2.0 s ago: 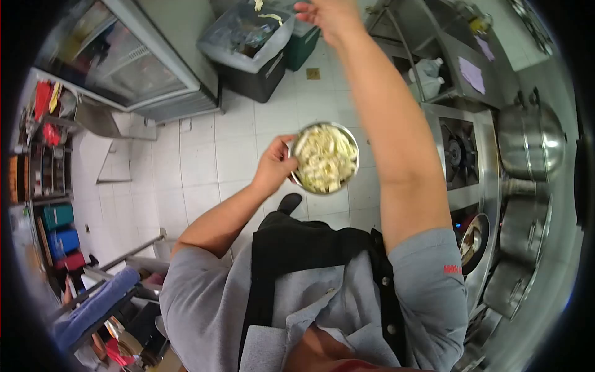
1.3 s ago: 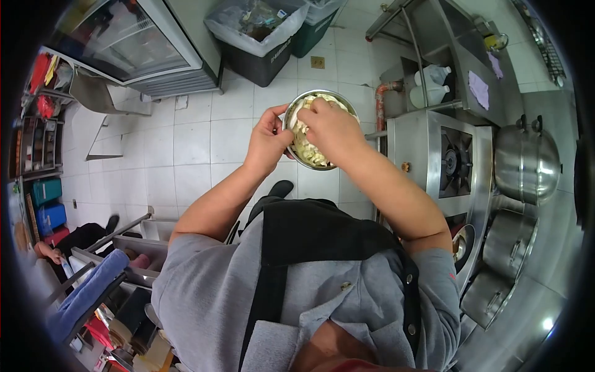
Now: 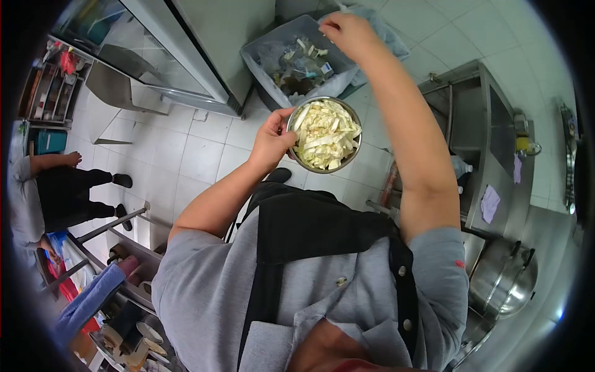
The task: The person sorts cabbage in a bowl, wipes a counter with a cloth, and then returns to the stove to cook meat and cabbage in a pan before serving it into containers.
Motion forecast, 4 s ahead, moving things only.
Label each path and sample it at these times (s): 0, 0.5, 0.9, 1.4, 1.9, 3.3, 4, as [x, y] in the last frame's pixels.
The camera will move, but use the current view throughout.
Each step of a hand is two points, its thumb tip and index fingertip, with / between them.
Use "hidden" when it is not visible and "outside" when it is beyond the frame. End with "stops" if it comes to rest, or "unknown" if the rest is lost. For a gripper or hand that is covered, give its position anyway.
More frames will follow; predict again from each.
round steel bowl of chopped cabbage: [324, 135] [299, 100] [294, 94] [285, 93] [282, 91] [269, 79] [269, 73]
left hand: [296, 136]/[297, 112] [278, 100]/[277, 81] [267, 97]/[269, 78] [262, 95]/[262, 76] [257, 95]/[257, 75] [242, 86]/[241, 69] [243, 78]/[242, 60]
right hand: [322, 29]/[325, 27] [299, 95]/[297, 85] [304, 27]/[310, 26] [270, 93]/[270, 70] [274, 74]/[270, 68] [294, 17]/[300, 12] [277, 78]/[271, 71]

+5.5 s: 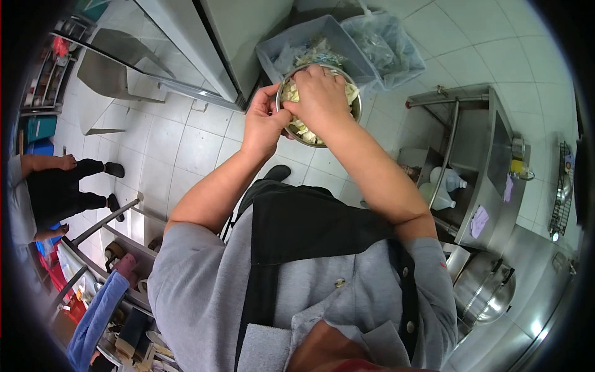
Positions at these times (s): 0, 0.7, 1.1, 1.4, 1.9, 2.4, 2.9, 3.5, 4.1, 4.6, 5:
round steel bowl of chopped cabbage: [317, 106] [313, 105] [312, 97] [312, 95] [317, 99] [313, 101] [312, 100] [391, 156] [406, 316] [379, 353] [393, 328]
left hand: [289, 111]/[286, 87] [288, 108]/[284, 86] [283, 102]/[282, 80] [282, 100]/[282, 77] [289, 103]/[290, 79] [284, 105]/[284, 82] [282, 102]/[282, 79] [369, 142]/[380, 120] [410, 306]/[423, 297] [386, 346]/[396, 343] [397, 317]/[410, 311]
right hand: [290, 103]/[299, 81] [294, 98]/[294, 92] [344, 49]/[342, 46] [326, 70]/[324, 65] [317, 91]/[313, 83] [377, 19]/[376, 13] [335, 97]/[330, 78] [413, 182]/[418, 158] [409, 339]/[416, 336] [377, 358]/[381, 359] [405, 343]/[406, 340]

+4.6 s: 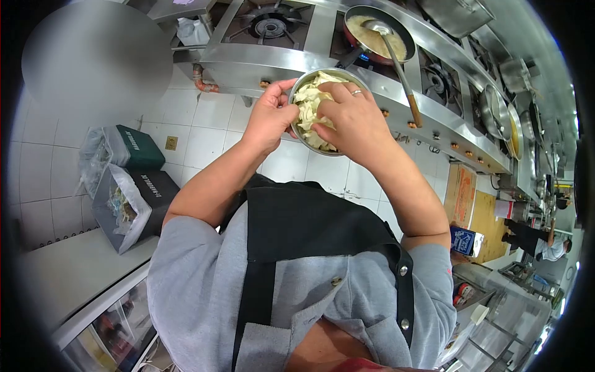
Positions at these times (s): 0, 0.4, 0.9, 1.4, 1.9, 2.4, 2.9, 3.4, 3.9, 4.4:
round steel bowl of chopped cabbage: [328, 113] [247, 119] [127, 186] [104, 173] [260, 75] [333, 29] [341, 19] stops
handful of cabbage strips: hidden hidden hidden hidden hidden [324, 27] outside [374, 6] hidden hidden
left hand: [298, 110]/[300, 84] [217, 130]/[216, 105] [124, 201]/[117, 192] [101, 189]/[94, 180] [229, 79]/[229, 59] [310, 20]/[313, 10] [322, 8]/[324, 2] [314, 12]/[318, 4] stops
right hand: [320, 125]/[327, 112] [224, 110]/[225, 107] [81, 204]/[81, 201] [108, 183]/[84, 178] [263, 92]/[245, 72] [333, 36]/[321, 17] outside [371, 13]/[373, 9] [356, 2]/outside [354, 6]/[354, 4]

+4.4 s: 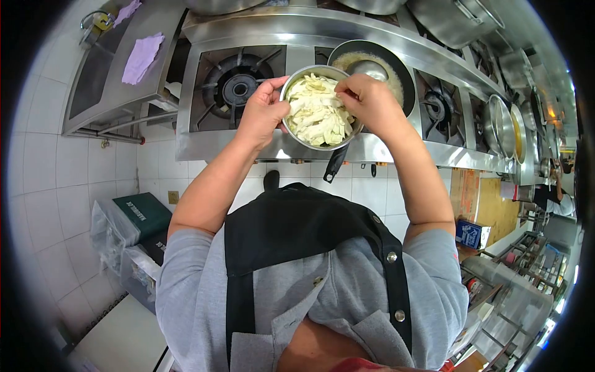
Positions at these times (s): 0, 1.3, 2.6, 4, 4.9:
round steel bowl of chopped cabbage: [321, 108] [327, 115] [280, 125] [285, 121] [297, 110]
handful of cabbage strips: hidden hidden hidden [276, 116] [360, 70]
left hand: [289, 107]/[291, 83] [293, 113]/[297, 86] [257, 133]/[253, 112] [262, 133]/[258, 110] [271, 120]/[266, 95]
right hand: [341, 97]/[339, 90] [330, 127]/[314, 91] [286, 135]/[262, 117] [294, 115]/[288, 105] [371, 82]/[368, 71]

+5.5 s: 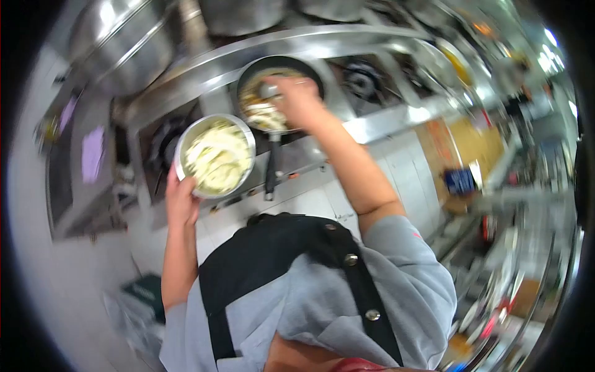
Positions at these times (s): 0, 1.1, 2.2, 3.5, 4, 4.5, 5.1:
round steel bowl of chopped cabbage: [216, 156] [386, 277] [458, 276] [533, 265] [555, 229] hidden hidden
left hand: [195, 180]/[186, 152] [374, 274]/[392, 252] [459, 266]/[466, 258] [526, 257]/[532, 253] [556, 226]/[557, 220] [556, 241]/[556, 237] [537, 240]/[538, 240]
right hand: [274, 101]/[268, 80] [382, 313]/[392, 309] [472, 314]/[492, 307] [525, 277]/[531, 273] [531, 252]/[534, 248] [525, 250]/[527, 250] [502, 259]/[495, 266]

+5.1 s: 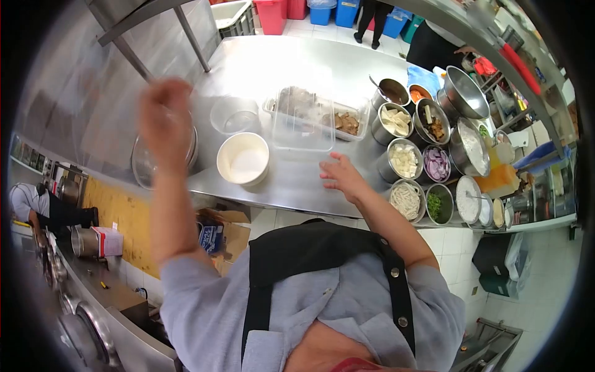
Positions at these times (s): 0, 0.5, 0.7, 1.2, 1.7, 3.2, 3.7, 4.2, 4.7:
white paper bowl: [244, 159] [244, 159] [248, 159] [258, 166] [225, 102] hidden hidden hidden hidden
clear rectangular plastic lid: [305, 110] [305, 110] [299, 95] [326, 105] [320, 116] [376, 112] [360, 128] [368, 156] [329, 165]
clear plastic box of sliced meat: [318, 115] [318, 115] [318, 115] [318, 115] [318, 115] [322, 155] [308, 194] [289, 225] [260, 222]
left hand: [181, 89]/[176, 88] [235, 139]/[233, 125] [241, 132]/[238, 119] [246, 143]/[246, 124] [192, 111]/[187, 92] [300, 160]/[291, 157] [293, 206]/[278, 191] [281, 251]/[262, 226] [248, 260]/[219, 217]
right hand: [321, 164]/[330, 155] [323, 125]/[320, 136] [319, 128]/[315, 133] [363, 138]/[357, 138] [347, 152]/[340, 152] [409, 161]/[402, 152] [392, 176]/[384, 166] [378, 181]/[372, 174] [334, 202]/[327, 203]

